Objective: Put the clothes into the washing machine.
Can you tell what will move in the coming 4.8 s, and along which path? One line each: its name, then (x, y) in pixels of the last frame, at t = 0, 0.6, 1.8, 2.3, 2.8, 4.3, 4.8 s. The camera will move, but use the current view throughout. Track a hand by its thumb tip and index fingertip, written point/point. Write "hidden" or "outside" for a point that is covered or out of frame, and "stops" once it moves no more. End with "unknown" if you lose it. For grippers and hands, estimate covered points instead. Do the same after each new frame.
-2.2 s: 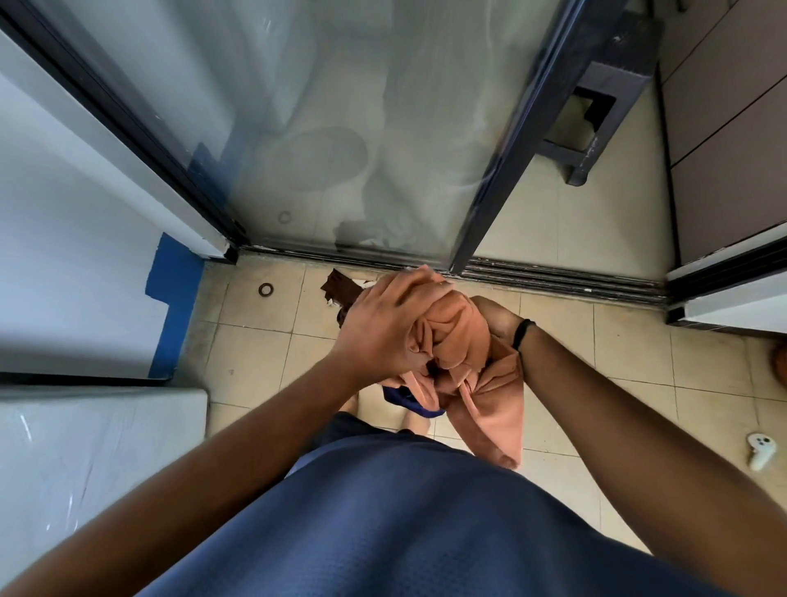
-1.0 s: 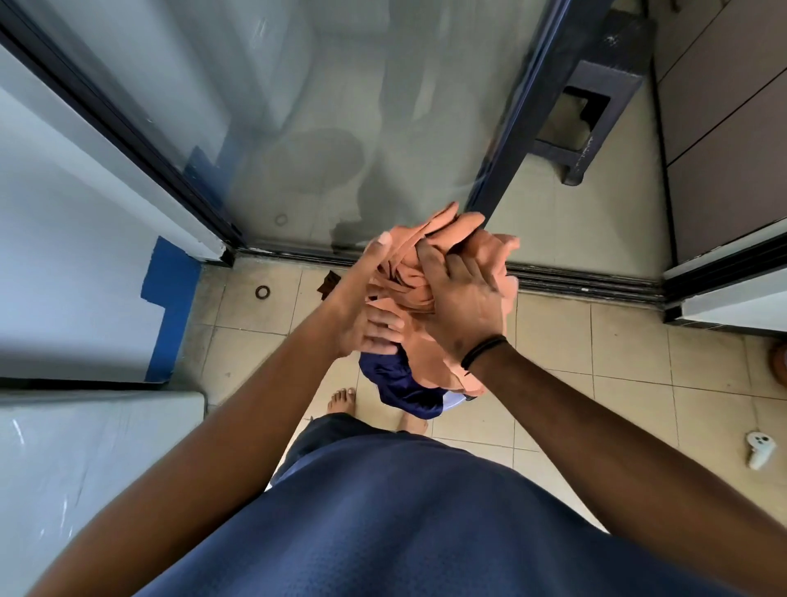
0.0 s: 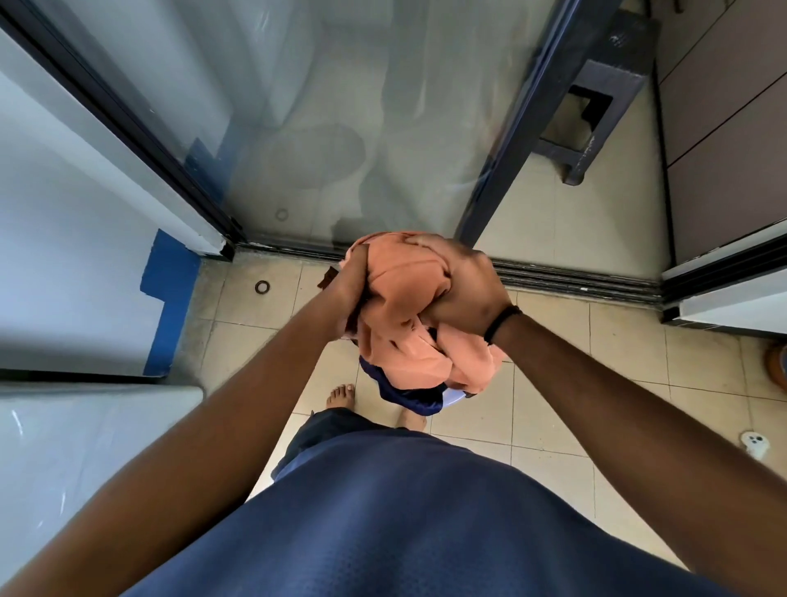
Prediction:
orange cloth: (409, 308) (448, 323) (436, 312) (462, 328) (411, 283) (427, 320) (394, 281)
left hand: (379, 236)/(396, 278) (436, 343)/(450, 253) (404, 246)/(389, 288) (445, 348)/(426, 265) (369, 263)/(382, 277) (407, 283)/(377, 253) (349, 256)/(366, 257)
right hand: (414, 301)/(409, 237) (457, 274)/(435, 285) (432, 274)/(448, 251) (465, 251)/(451, 262) (424, 286)/(460, 192) (471, 214)/(467, 235) (416, 300)/(453, 223)

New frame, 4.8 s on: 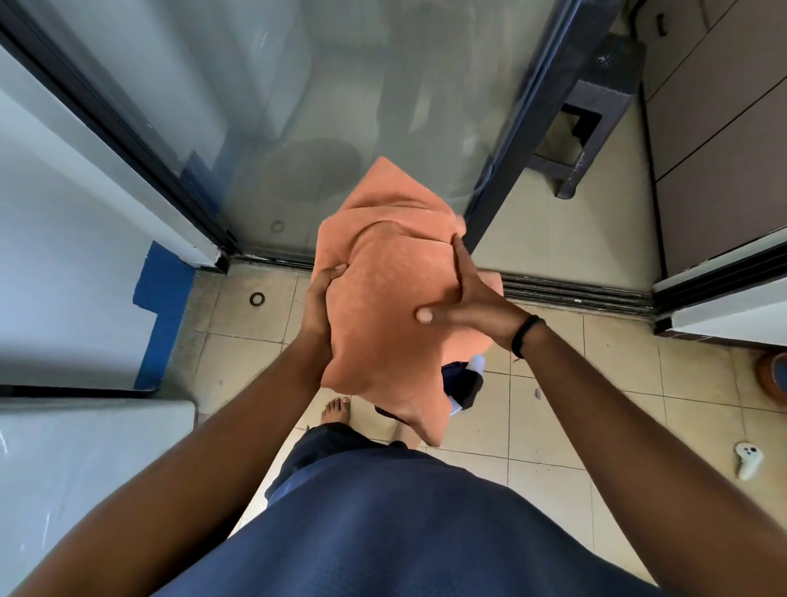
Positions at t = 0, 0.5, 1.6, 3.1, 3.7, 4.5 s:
orange cloth: (391, 295) (401, 302) (417, 320) (27, 405) outside outside
left hand: (345, 270)/(363, 271) (356, 259)/(374, 278) (397, 331)/(385, 296) outside outside outside
right hand: (414, 315)/(450, 238) (424, 299)/(441, 264) (411, 316)/(409, 239) (19, 445)/(49, 317) outside outside

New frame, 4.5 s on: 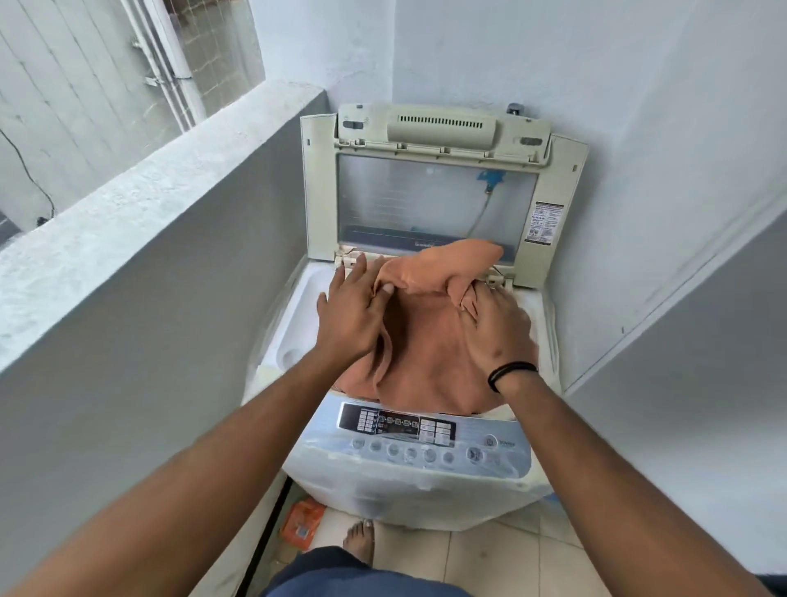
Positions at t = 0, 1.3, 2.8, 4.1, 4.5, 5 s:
orange cloth: (428, 332) (400, 343) (408, 379) (407, 365) stops
left hand: (387, 279)/(380, 255) (382, 355)/(374, 316) (395, 385)/(393, 354) (389, 359)/(378, 335) (397, 383)/(400, 357) (551, 563)/(554, 528)
right hand: (463, 301)/(470, 299) (416, 368)/(427, 337) (400, 393)/(408, 356) (433, 367)/(434, 360) (459, 400)/(473, 383) outside

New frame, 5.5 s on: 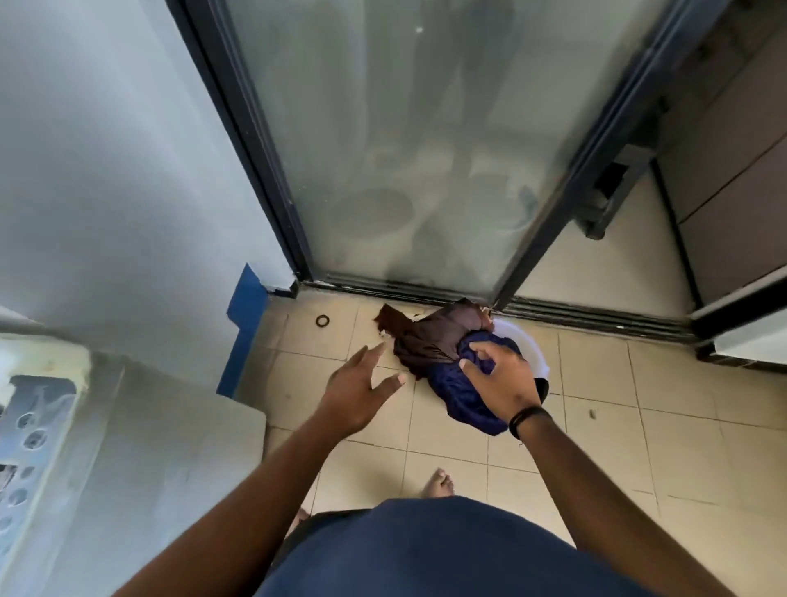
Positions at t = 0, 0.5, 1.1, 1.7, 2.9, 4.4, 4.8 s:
navy blue garment: (465, 388) (465, 388) (465, 388) (465, 388) (483, 397) (471, 326) (462, 360)
left hand: (402, 372)/(384, 337) (461, 369)/(443, 340) (479, 342)/(460, 323) (482, 363)/(478, 352) (500, 374)/(493, 375) (485, 308)/(463, 287) (456, 325)/(455, 328)
right hand: (463, 361)/(468, 348) (535, 366)/(539, 357) (520, 367)/(526, 353) (499, 368)/(504, 349) (502, 388)/(493, 379) (487, 297)/(472, 294) (449, 300)/(452, 304)

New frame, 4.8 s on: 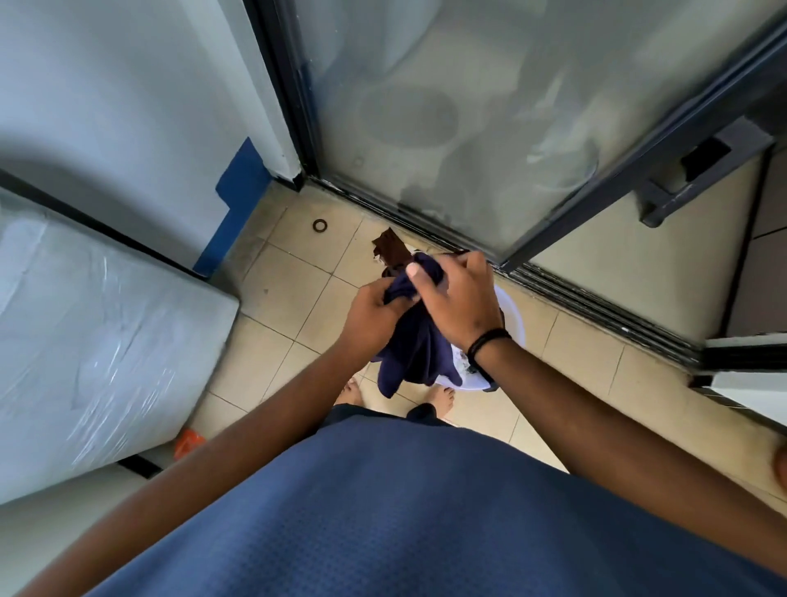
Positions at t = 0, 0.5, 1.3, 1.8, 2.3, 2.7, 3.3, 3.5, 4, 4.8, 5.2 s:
navy blue garment: (416, 332) (377, 341) (370, 290) (418, 278) (434, 288) (348, 270) (132, 339) outside outside outside outside
left hand: (414, 297)/(414, 299) (387, 277)/(393, 302) (356, 237)/(372, 265) (416, 331)/(390, 243) (427, 297)/(420, 253) (337, 284)/(316, 254) outside outside outside outside outside
right hand: (410, 268)/(419, 271) (408, 305)/(401, 280) (337, 322)/(353, 246) (433, 260)/(429, 268) (446, 249)/(437, 265) (355, 222)/(353, 241) (18, 233)/(31, 248) outside unknown

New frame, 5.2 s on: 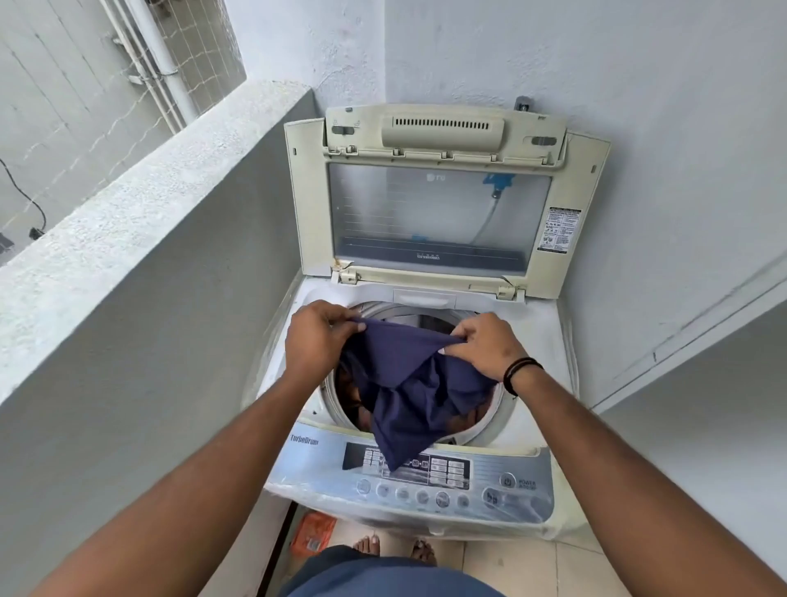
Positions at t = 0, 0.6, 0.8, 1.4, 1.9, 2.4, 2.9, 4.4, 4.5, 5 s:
navy blue garment: (409, 382) (406, 325) (407, 385) (405, 398) (412, 362) (417, 376) (414, 388) (449, 448) (449, 448) hidden
left hand: (361, 325)/(361, 317) (384, 319)/(378, 297) (371, 407)/(374, 401) (395, 388)/(382, 365) (403, 337)/(390, 319) (402, 419)/(404, 361) (407, 409)/(399, 364) outside outside outside
right hand: (442, 351)/(452, 353) (471, 301)/(473, 316) (467, 390)/(450, 398) (414, 380)/(422, 358) (432, 335)/(441, 323) (416, 419)/(414, 412) (408, 420)/(413, 395) outside outside unknown

